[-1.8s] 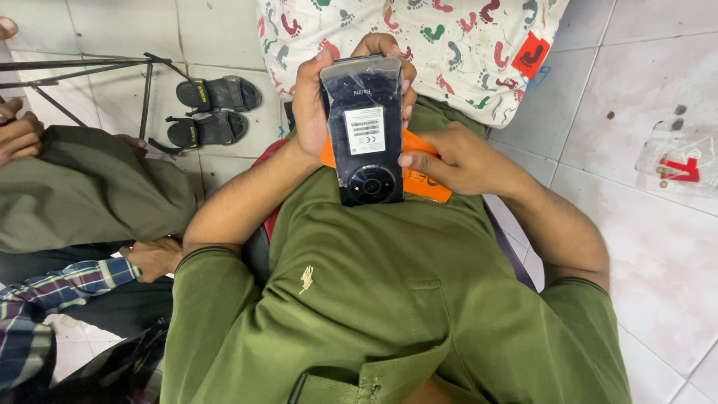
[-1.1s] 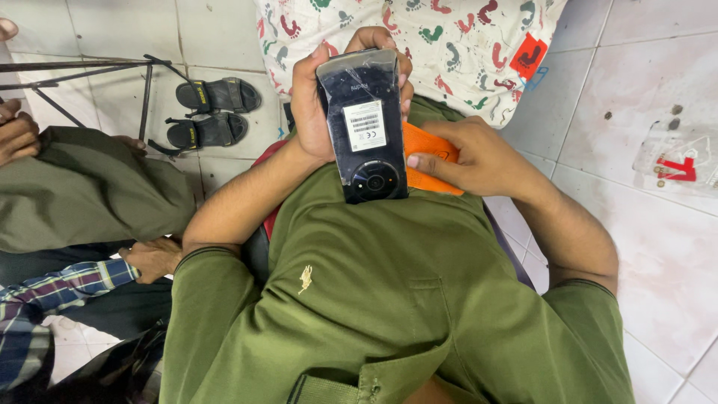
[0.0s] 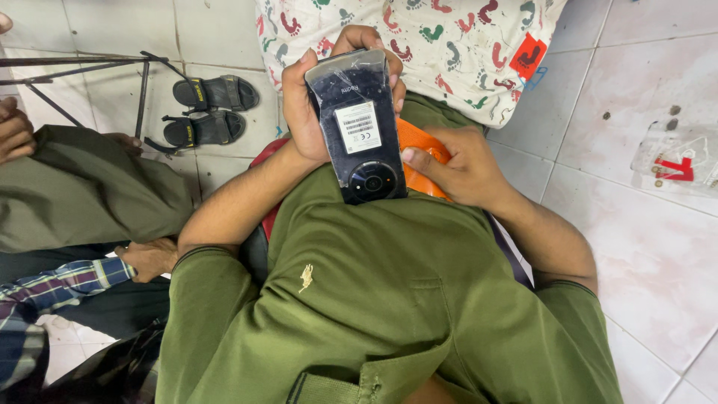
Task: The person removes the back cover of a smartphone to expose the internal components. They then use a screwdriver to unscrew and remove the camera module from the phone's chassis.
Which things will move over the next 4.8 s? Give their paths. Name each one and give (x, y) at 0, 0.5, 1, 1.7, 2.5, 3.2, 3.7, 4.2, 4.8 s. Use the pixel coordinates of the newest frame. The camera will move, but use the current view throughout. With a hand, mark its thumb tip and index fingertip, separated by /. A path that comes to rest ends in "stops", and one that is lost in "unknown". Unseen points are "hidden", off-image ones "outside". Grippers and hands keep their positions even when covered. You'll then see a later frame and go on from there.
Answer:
smartphone body: (359, 128) (359, 132) (351, 130) (334, 109) (333, 90) (307, 48) (380, 152) (380, 140) (385, 132)
black phone back cover: (358, 127) (358, 131) (350, 129) (333, 108) (332, 92) (302, 174) (317, 259) (317, 259) (323, 252)
orange plastic pry card: (420, 159) (420, 167) (414, 166) (417, 140) (423, 128) (386, 160) (538, 58) (437, 16) (437, 16)
left hand: (305, 52)/(372, 61) (304, 59)/(372, 64) (283, 62)/(350, 60) (231, 65)/(300, 33) (215, 68)/(274, 15) (191, 15)/outside (311, 143)/(359, 96) (309, 123)/(358, 82) (302, 106)/(363, 72)
right hand: (408, 156)/(409, 152) (407, 169)/(419, 173) (414, 178)/(421, 174) (422, 146)/(442, 160) (420, 144)/(411, 127) (397, 177)/(414, 177) (523, 79)/(510, 81) (477, 41)/outside (368, 270)/(341, 261)

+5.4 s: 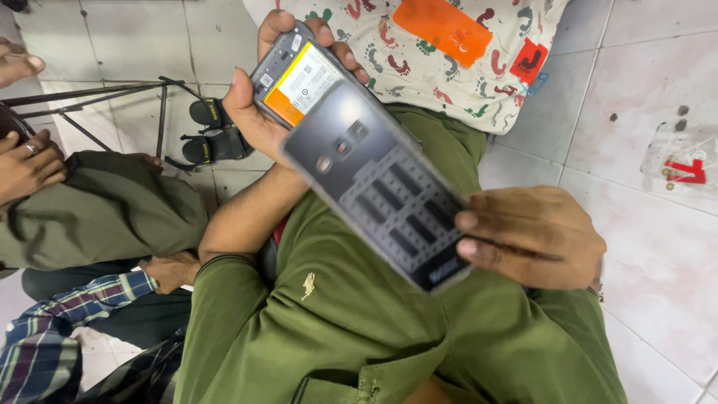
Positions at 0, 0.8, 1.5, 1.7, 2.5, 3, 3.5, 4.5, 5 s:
smartphone body: (309, 88) (316, 112) (314, 122) (313, 121) (286, 102) (287, 102) (282, 104) (286, 73) (285, 95)
black phone back cover: (381, 185) (438, 38) outside outside outside hidden hidden hidden hidden
left hand: (234, 75)/(293, 35) (217, 69)/(274, 26) (219, 61)/(271, 24) (222, 60)/(273, 26) (178, 51)/(226, 4) (153, 66)/outside (137, 64)/outside (168, 41)/outside (165, 46)/outside
right hand: (450, 240)/(458, 237) (495, 85)/(527, 83) outside outside outside (366, 159)/(352, 78) (375, 166)/(372, 86) (383, 178)/(390, 176) (410, 87)/(409, 71)

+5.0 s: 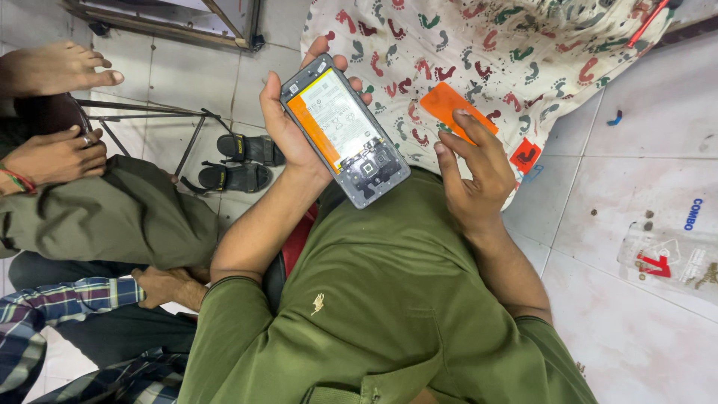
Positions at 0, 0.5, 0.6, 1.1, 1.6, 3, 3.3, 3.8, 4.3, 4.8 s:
smartphone body: (343, 130) (349, 141) (352, 142) (361, 157) (364, 166) (401, 205) (402, 211) (398, 212) (398, 208) (401, 204)
left hand: (269, 75)/(325, 38) (287, 75)/(348, 48) (293, 74)/(357, 51) (321, 76)/(386, 74) (335, 82)/(403, 88) (377, 140)/(452, 166) (390, 158)/(432, 209) (396, 163)/(426, 214) (381, 152)/(459, 177) (382, 140)/(461, 161)
right hand: (443, 143)/(447, 131) (416, 191)/(414, 178) (414, 193)/(413, 181) (412, 193)/(418, 187) (444, 179)/(437, 178) (444, 166)/(451, 149) (443, 171)/(448, 155) (443, 168)/(457, 163) (457, 167)/(465, 159) (503, 147)/(511, 145)

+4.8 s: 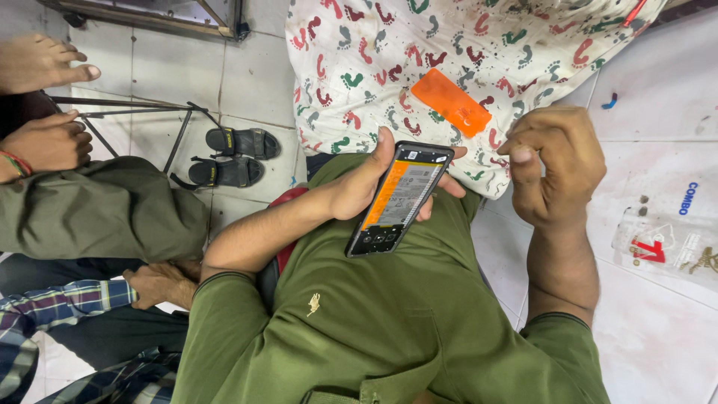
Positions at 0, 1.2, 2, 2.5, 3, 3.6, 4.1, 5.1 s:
smartphone body: (399, 198) (406, 187) (401, 181) (413, 180) (418, 183) (419, 180) (418, 182) (425, 163)
left hand: (378, 132)/(462, 151) (400, 154)/(423, 188) (433, 121)/(394, 186) (463, 116)/(414, 171) (472, 121)/(407, 175) (466, 111)/(428, 173) (461, 105)/(424, 171) (389, 108)/(428, 83)
right hand: (506, 136)/(514, 134) (440, 192)/(445, 159) (419, 198)/(432, 159) (438, 179)/(457, 158) (451, 171)/(459, 163) (466, 163)/(477, 161) (458, 165)/(460, 141) (450, 196)/(471, 130)

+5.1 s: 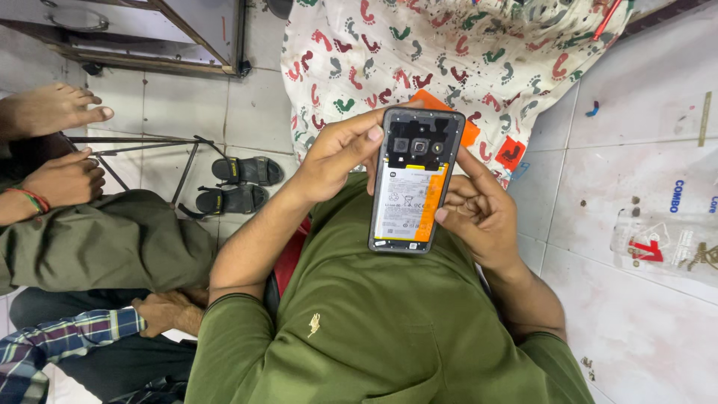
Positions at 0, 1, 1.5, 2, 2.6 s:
smartphone body: (414, 180) (398, 176) (403, 179) (393, 162) (396, 160)
left hand: (375, 132)/(410, 107) (354, 169)/(398, 117) (369, 168)/(408, 125) (351, 130)/(401, 98) (362, 125)/(409, 98)
right hand: (441, 209)/(455, 147) (433, 181)/(426, 173) (435, 167)/(437, 184) (467, 166)/(469, 163) (498, 366)/(499, 332)

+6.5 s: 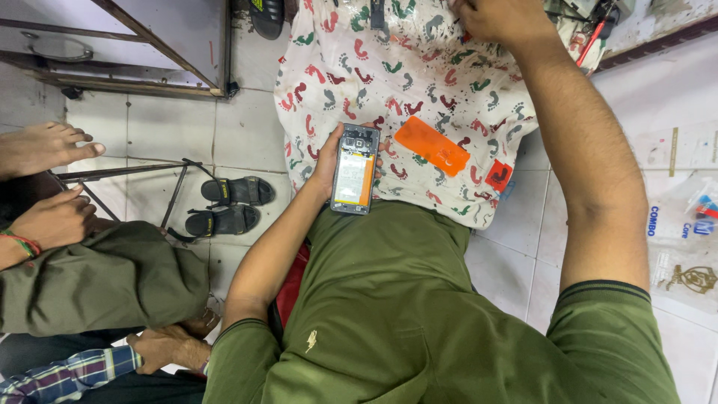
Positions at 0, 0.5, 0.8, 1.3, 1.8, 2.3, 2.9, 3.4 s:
smartphone body: (355, 169) (355, 168) (355, 168) (361, 169) (398, 232) (406, 253) stops
red and yellow screwdriver: hidden hidden hidden (425, 254) (446, 238) (450, 245) (443, 246) (440, 250)
left hand: (341, 118)/(378, 120) (341, 117)/(379, 121) (342, 118)/(378, 121) (326, 119)/(371, 110) (361, 180)/(413, 163) (380, 199)/(433, 192) stops

